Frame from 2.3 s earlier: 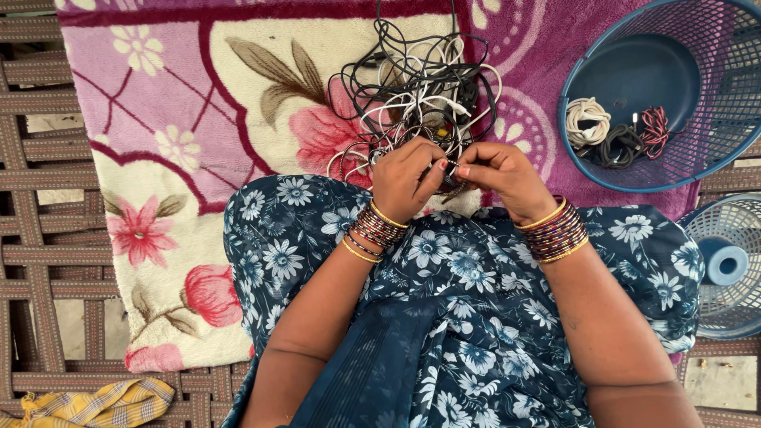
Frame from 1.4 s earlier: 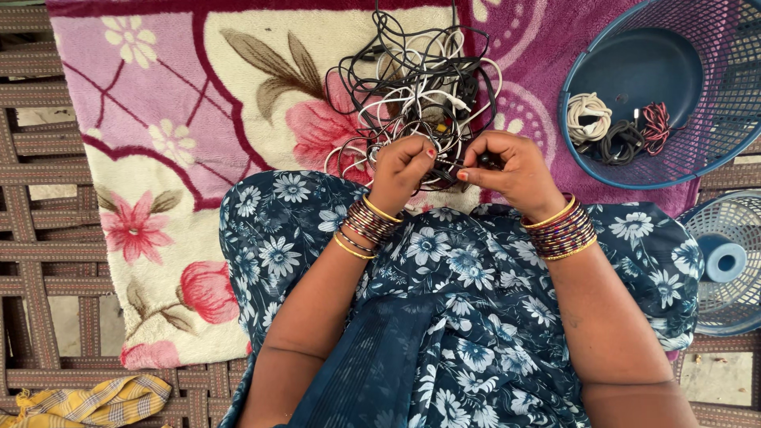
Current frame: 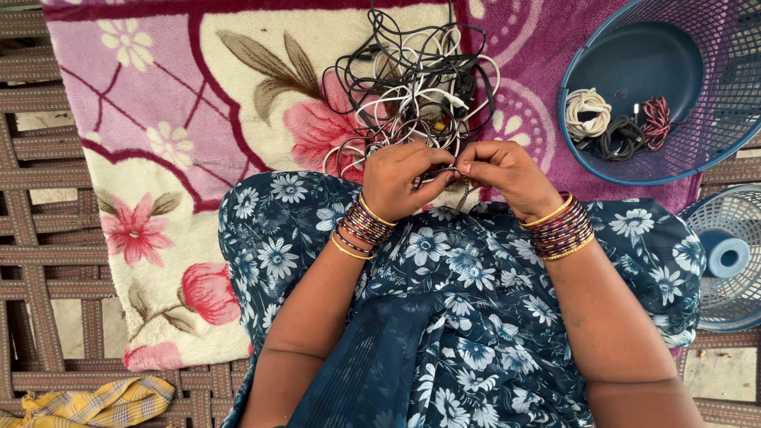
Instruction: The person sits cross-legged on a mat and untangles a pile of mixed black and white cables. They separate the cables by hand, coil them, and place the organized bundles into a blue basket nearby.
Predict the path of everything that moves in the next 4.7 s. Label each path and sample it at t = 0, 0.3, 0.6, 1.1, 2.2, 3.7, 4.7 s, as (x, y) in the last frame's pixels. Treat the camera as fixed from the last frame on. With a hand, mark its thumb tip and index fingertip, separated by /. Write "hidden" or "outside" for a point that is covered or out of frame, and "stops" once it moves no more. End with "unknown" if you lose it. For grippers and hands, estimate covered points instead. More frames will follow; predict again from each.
left hand: (450, 174)/(447, 162) (449, 173)/(444, 165) (446, 168)/(439, 167) (446, 172)/(445, 188) (457, 178)/(452, 171) (447, 167)/(452, 170) (447, 164)/(440, 160)
right hand: (464, 167)/(459, 172) (462, 175)/(458, 177) (458, 181)/(461, 180) (463, 176)/(471, 170) (466, 178)/(474, 172) (470, 175)/(479, 166) (462, 168)/(459, 162)

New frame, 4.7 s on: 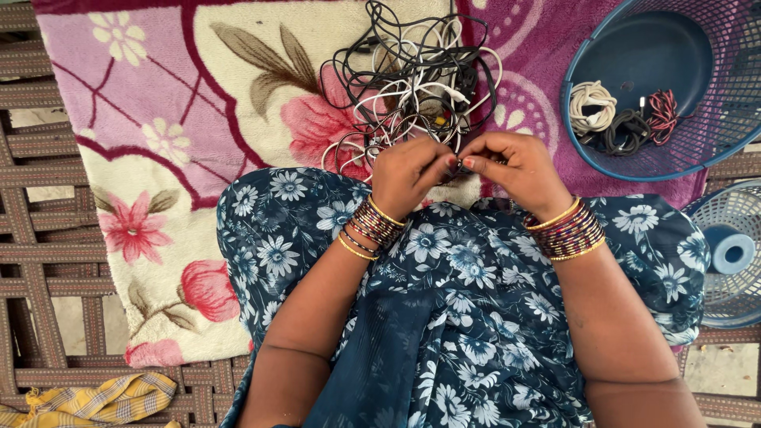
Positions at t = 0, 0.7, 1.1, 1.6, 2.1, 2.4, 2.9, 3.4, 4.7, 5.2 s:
thin dark braided cable: (459, 164) (453, 145) (452, 147) (457, 160) (442, 174) (442, 159) (455, 165) (449, 174) (456, 173) (459, 178)
left hand: (452, 159)/(445, 155) (397, 122)/(391, 123) (368, 128)/(365, 130) (400, 154)/(407, 152) (421, 161)/(428, 156) (421, 163)/(439, 149) (443, 173)/(438, 169) (425, 174)/(425, 177) (426, 171)/(433, 172) (465, 189)/(458, 177)
right hand: (467, 163)/(465, 157) (502, 156)/(503, 155) (522, 158)/(516, 160) (507, 163)/(506, 156) (449, 193)/(449, 168) (452, 171)/(455, 167) (472, 162)/(474, 169) (473, 174)/(469, 185) (483, 174)/(475, 173) (482, 173)/(475, 168)

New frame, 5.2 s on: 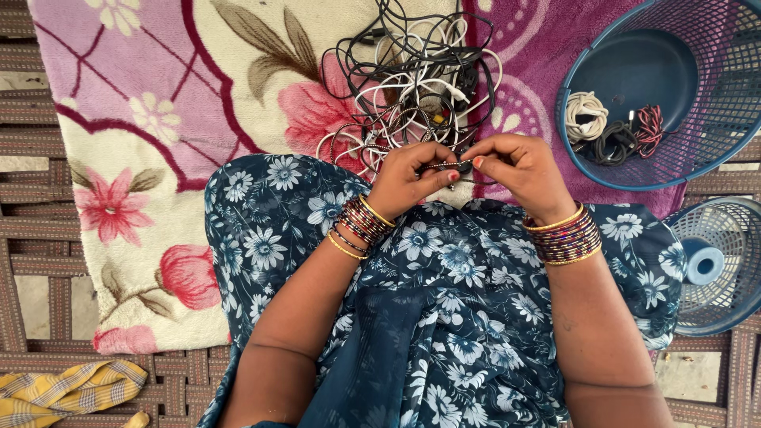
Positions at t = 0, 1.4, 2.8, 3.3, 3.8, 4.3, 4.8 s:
thin dark braided cable: (451, 166) (464, 164) (461, 171) (456, 178) (461, 174) stops
left hand: (457, 178)/(451, 165) (450, 158)/(451, 162) (446, 166)/(446, 174) (447, 174)/(443, 178) (444, 169)/(443, 184) (458, 180)/(455, 165) (454, 176)/(454, 168)
right hand: (475, 164)/(467, 158) (478, 166)/(486, 160) (466, 180)/(465, 163) (468, 181)/(461, 176) (462, 179)/(465, 171) (472, 177)/(477, 171) (472, 183)/(475, 175)

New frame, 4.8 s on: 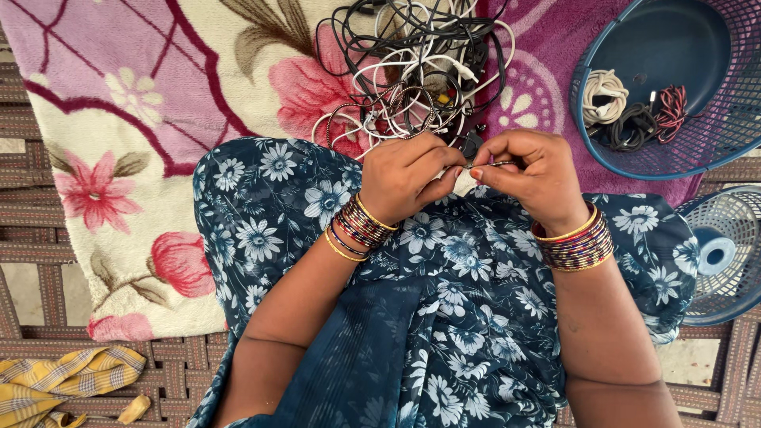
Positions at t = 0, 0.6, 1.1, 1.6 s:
thin dark braided cable: (471, 168) (464, 168) (461, 165) (460, 156)
left hand: (458, 168)/(458, 160) (457, 163)/(450, 161) (451, 150)/(456, 163) (448, 140)/(457, 155)
right hand: (476, 173)/(480, 164) (473, 171)/(479, 167) (469, 168)/(475, 168) (469, 159)/(477, 156)

